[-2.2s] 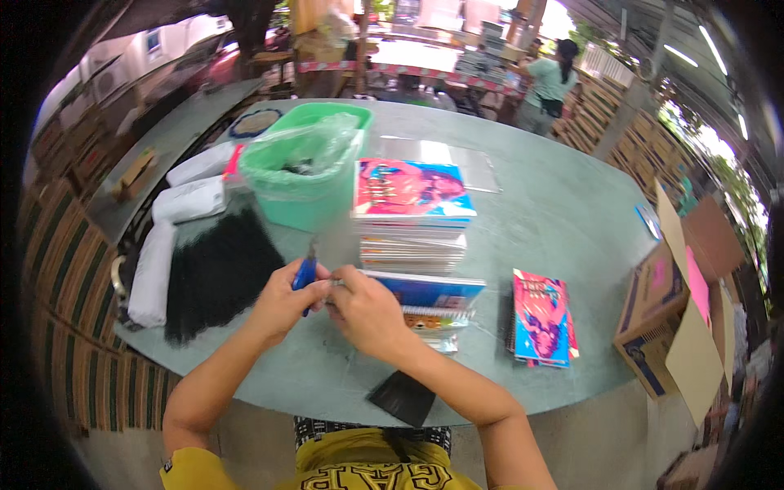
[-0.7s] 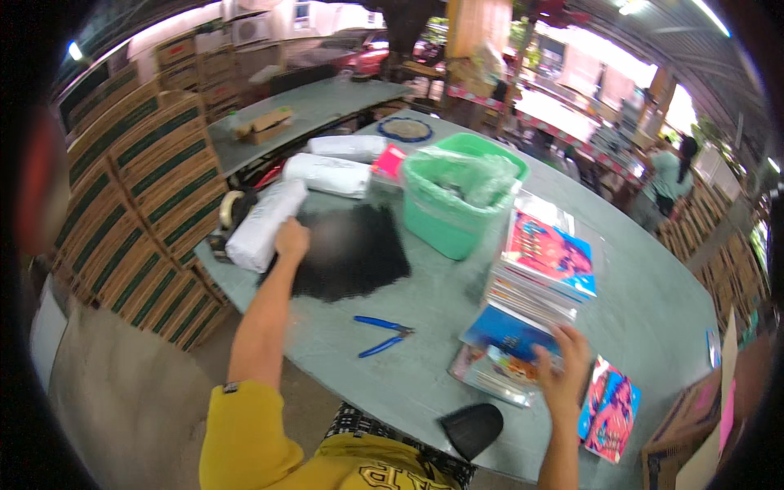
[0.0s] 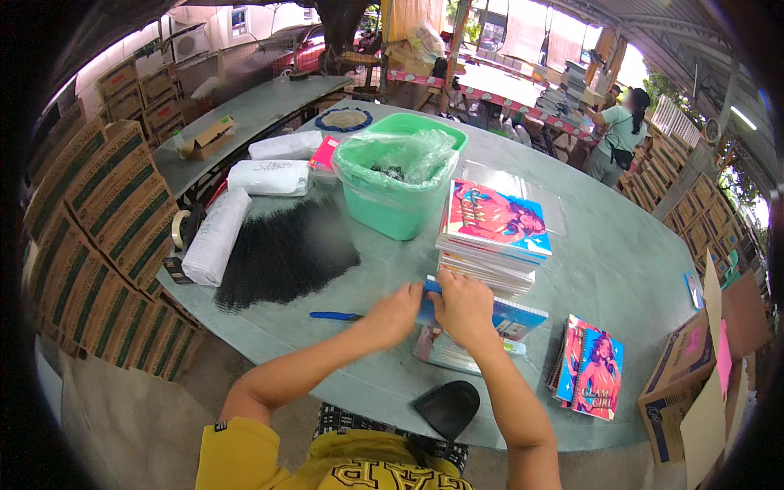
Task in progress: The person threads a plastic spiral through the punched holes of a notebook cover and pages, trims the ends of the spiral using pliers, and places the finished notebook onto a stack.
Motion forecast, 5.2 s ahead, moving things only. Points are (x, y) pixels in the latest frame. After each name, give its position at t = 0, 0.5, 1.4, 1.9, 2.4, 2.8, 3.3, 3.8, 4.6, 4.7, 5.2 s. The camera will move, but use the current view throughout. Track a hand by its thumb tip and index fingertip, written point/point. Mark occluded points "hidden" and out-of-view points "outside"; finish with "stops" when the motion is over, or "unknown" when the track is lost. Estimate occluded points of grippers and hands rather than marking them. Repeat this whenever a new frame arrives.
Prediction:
black rubber pad: (447, 408) (447, 408) (447, 408) (447, 408) (440, 328) (444, 285) (459, 286) (472, 295) (496, 303) (492, 341) (466, 405)
pink and blue notebook: (492, 316) (495, 317) (492, 314) (490, 315) (471, 317) (468, 316) (474, 319) (477, 319) (502, 324) (477, 301) (465, 319)
black plastic spiral: hidden (336, 326) (406, 284) (391, 276) (421, 285) (472, 308) (485, 312) (500, 315) (522, 319) (479, 287) (445, 311)
left hand: (417, 296)/(421, 281) (423, 294)/(418, 286) (409, 281)/(402, 273) (428, 363)/(425, 350) (421, 315)/(433, 300) (415, 271)/(418, 250) (426, 269)/(430, 246) (445, 273)/(452, 250) (478, 285)/(482, 262) (487, 326)/(497, 311) (475, 396)/(485, 383)
right hand: (429, 297)/(442, 283) (430, 290)/(437, 279) (429, 289)/(438, 277) (423, 289)/(431, 275) (493, 324)/(497, 317) (491, 328)/(495, 320) (493, 325)/(492, 315) (491, 318)/(492, 307) (514, 324)/(508, 316) (524, 323)/(512, 312) (505, 322)/(504, 308)

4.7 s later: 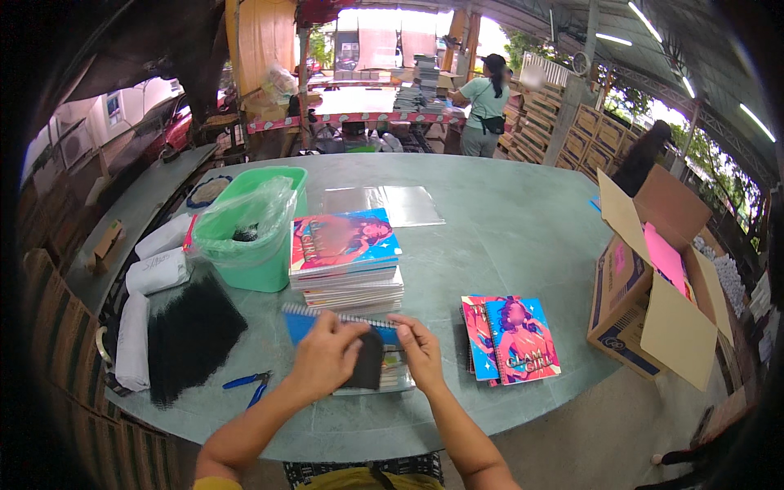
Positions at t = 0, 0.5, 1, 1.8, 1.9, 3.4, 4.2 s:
blue-handled pliers: (254, 383) (254, 383) (254, 383) (254, 383) (254, 383) (255, 351) (173, 213)
black rubber pad: (364, 361) (387, 424) (372, 419) stops
pink and blue notebook: (343, 328) (340, 349) (365, 339) (325, 344) (323, 345) (330, 354) (326, 343)
black plastic spiral: (333, 316) (318, 348) (363, 328) (327, 326) (325, 328) (363, 336) (328, 328)
left hand: (358, 348)/(361, 331) (391, 412)/(396, 397) (362, 340)/(355, 326) (408, 344)/(406, 333) (408, 341)/(405, 331) (290, 352)/(297, 354) (214, 205)/(214, 208)
right hand: (396, 331)/(385, 324) (379, 337)/(376, 324) (391, 333)/(387, 324) (404, 346)/(402, 335) (404, 344)/(402, 334) (301, 328)/(300, 316) (350, 341)/(351, 328)

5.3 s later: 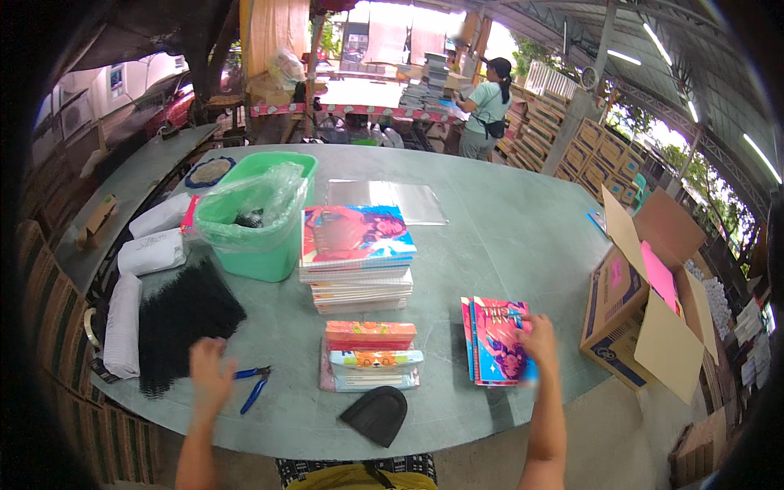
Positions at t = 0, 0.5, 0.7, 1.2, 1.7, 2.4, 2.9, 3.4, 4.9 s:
pink and blue notebook: hidden hidden hidden hidden (330, 275) (370, 336) (368, 342) (375, 342) (392, 340)
pink and blue notebook: (356, 234) (356, 234) (356, 234) (354, 235) (357, 226) (366, 320) (360, 330) (376, 321) (376, 321)
black plastic spiral: hidden hidden hidden hidden (270, 324) (286, 340) (296, 350) (273, 384) (263, 374)
left hand: (226, 362)/(213, 344) (152, 333)/(141, 331) (156, 331)/(149, 331) (141, 297)/(141, 301) (293, 310)/(291, 286) (317, 308)/(316, 311) (298, 315)/(314, 324) (278, 320)/(290, 329) (313, 348)/(305, 338)
right hand: (516, 333)/(525, 320) (325, 298)/(319, 279) (310, 279)/(301, 247) (316, 278)/(309, 258) (401, 279)/(400, 247) (418, 312)/(429, 298) (431, 313)/(424, 319) (347, 337)/(340, 314) (325, 344)/(324, 335)

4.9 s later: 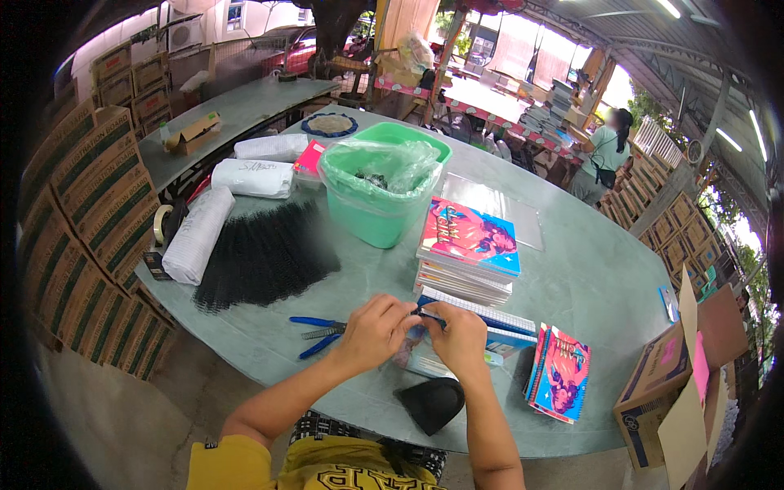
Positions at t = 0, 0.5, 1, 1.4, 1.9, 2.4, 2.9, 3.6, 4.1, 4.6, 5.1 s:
black rubber pad: (431, 403) (431, 403) (431, 403) (435, 427) (414, 305) (412, 320) (409, 386) (388, 388) (388, 388) (418, 314) (440, 337)
pink and blue notebook: (488, 337) (485, 334) (483, 333) (474, 331) (454, 330) (450, 326) (472, 335) (482, 335) (441, 322) (466, 332) (462, 334)
black plastic spiral: (355, 327) (397, 305) (388, 292) (358, 307) (438, 316) (438, 312) (364, 332) (410, 303) (410, 302) (452, 316) (408, 298)
left hand: (416, 320)/(413, 308) (401, 316)/(407, 295) (395, 297)/(396, 290) (448, 400)/(452, 385) (393, 303)/(404, 282) (397, 319)/(414, 299) (411, 365)/(408, 344) (413, 304)/(415, 294) (401, 304)/(397, 296) (407, 336)/(423, 307) (415, 316)/(423, 306)
right hand: (424, 320)/(427, 311) (418, 310)/(423, 303) (416, 308)/(425, 302) (409, 313)/(421, 303) (471, 332)/(475, 327) (462, 329)/(467, 324) (423, 310)/(429, 298) (421, 311)/(423, 304) (432, 313)/(440, 302) (481, 333)/(488, 329) (475, 338)/(479, 336)

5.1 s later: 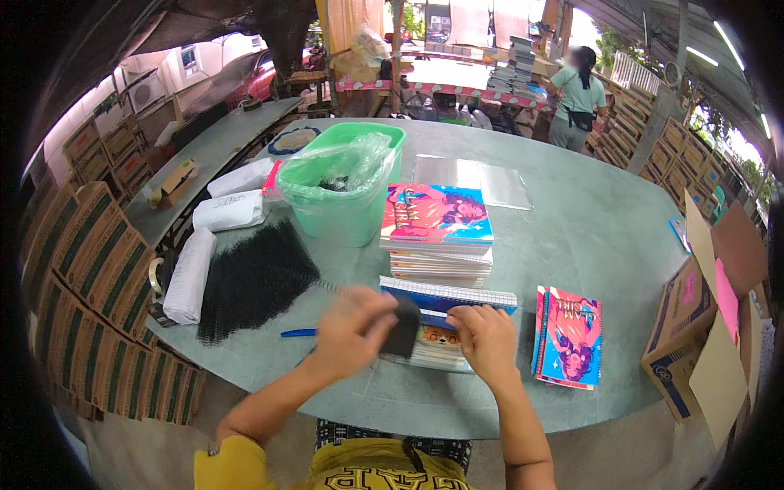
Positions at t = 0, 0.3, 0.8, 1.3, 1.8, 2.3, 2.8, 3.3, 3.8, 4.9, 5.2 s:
blue-handled pliers: (300, 333) (300, 333) (300, 333) (300, 333) (300, 333) (300, 333) (300, 333) (300, 333) (311, 349) (337, 312) (340, 311)
black rubber pad: (397, 328) (384, 302) (426, 331) (443, 344) (455, 320) (454, 381) (429, 398) stops
pink and blue notebook: (435, 318) (436, 317) (463, 317) (465, 317) (481, 317) (432, 315) (452, 322) (410, 316) (397, 320) (424, 319) (425, 317)
black plastic spiral: (361, 295) (428, 311) (374, 289) (384, 295) (380, 287) (410, 301) (420, 309) (408, 301) (397, 302) (379, 286) (381, 284)
left hand: (375, 311)/(376, 299) (370, 296)/(368, 277) (412, 309)/(419, 290) (428, 320)/(441, 302) (439, 299)/(448, 276) (457, 366)/(462, 352) (448, 324)/(449, 306) (490, 337)/(495, 324) (315, 356)/(326, 326) (358, 323)/(360, 316) (356, 322)/(361, 317)
right hand: (450, 320)/(454, 317) (451, 321)/(452, 317) (477, 320)/(477, 309) (478, 316)/(473, 313) (502, 306)/(472, 307) (483, 315)/(469, 314) (474, 333)/(477, 315) (483, 336)/(477, 325) (404, 320)/(410, 299) (375, 298)/(352, 286) (377, 293)/(355, 281)

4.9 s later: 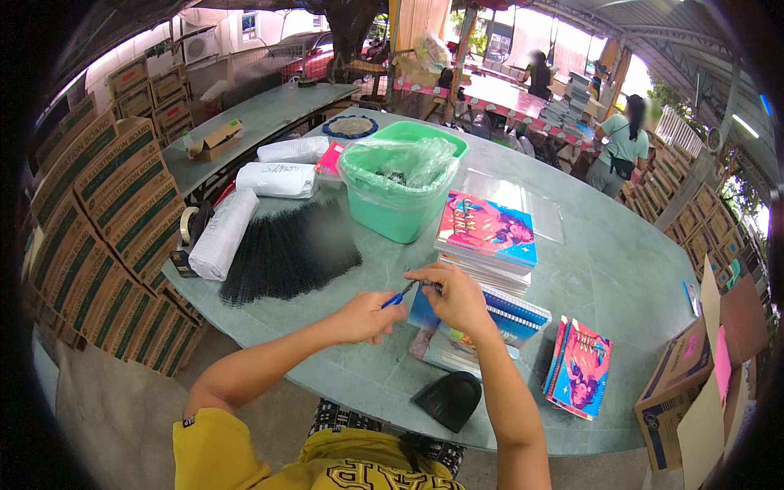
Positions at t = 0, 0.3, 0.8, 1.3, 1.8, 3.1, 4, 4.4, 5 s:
blue-handled pliers: (396, 299) (398, 298) (399, 302) (398, 297) (404, 301) (340, 317) stops
pink and blue notebook: (480, 321) (480, 319) (480, 317) (479, 318) (483, 317) (602, 356) (594, 371) stops
pink and blue notebook: (505, 306) (505, 306) (505, 306) (505, 306) (505, 306) (505, 306) (493, 310) (501, 320) (496, 328)
black plastic spiral: (431, 284) (433, 282) (427, 288) (425, 290) (433, 287) hidden (572, 363) stops
left hand: (404, 314)/(404, 308) (403, 312)/(405, 309) (408, 317)/(402, 319) (399, 311)/(390, 308) (403, 323)/(398, 314) (337, 301)/(330, 284) (241, 239)/(233, 233) (251, 244)/(243, 244) (246, 243)/(244, 243)
right hand: (427, 293)/(409, 278) (430, 290)/(412, 274) (429, 295)/(410, 280) (426, 295)/(416, 280) (428, 291)/(433, 282) (589, 365)/(598, 360) (539, 305)/(537, 303) (441, 309)/(446, 293) (441, 336)/(436, 318)

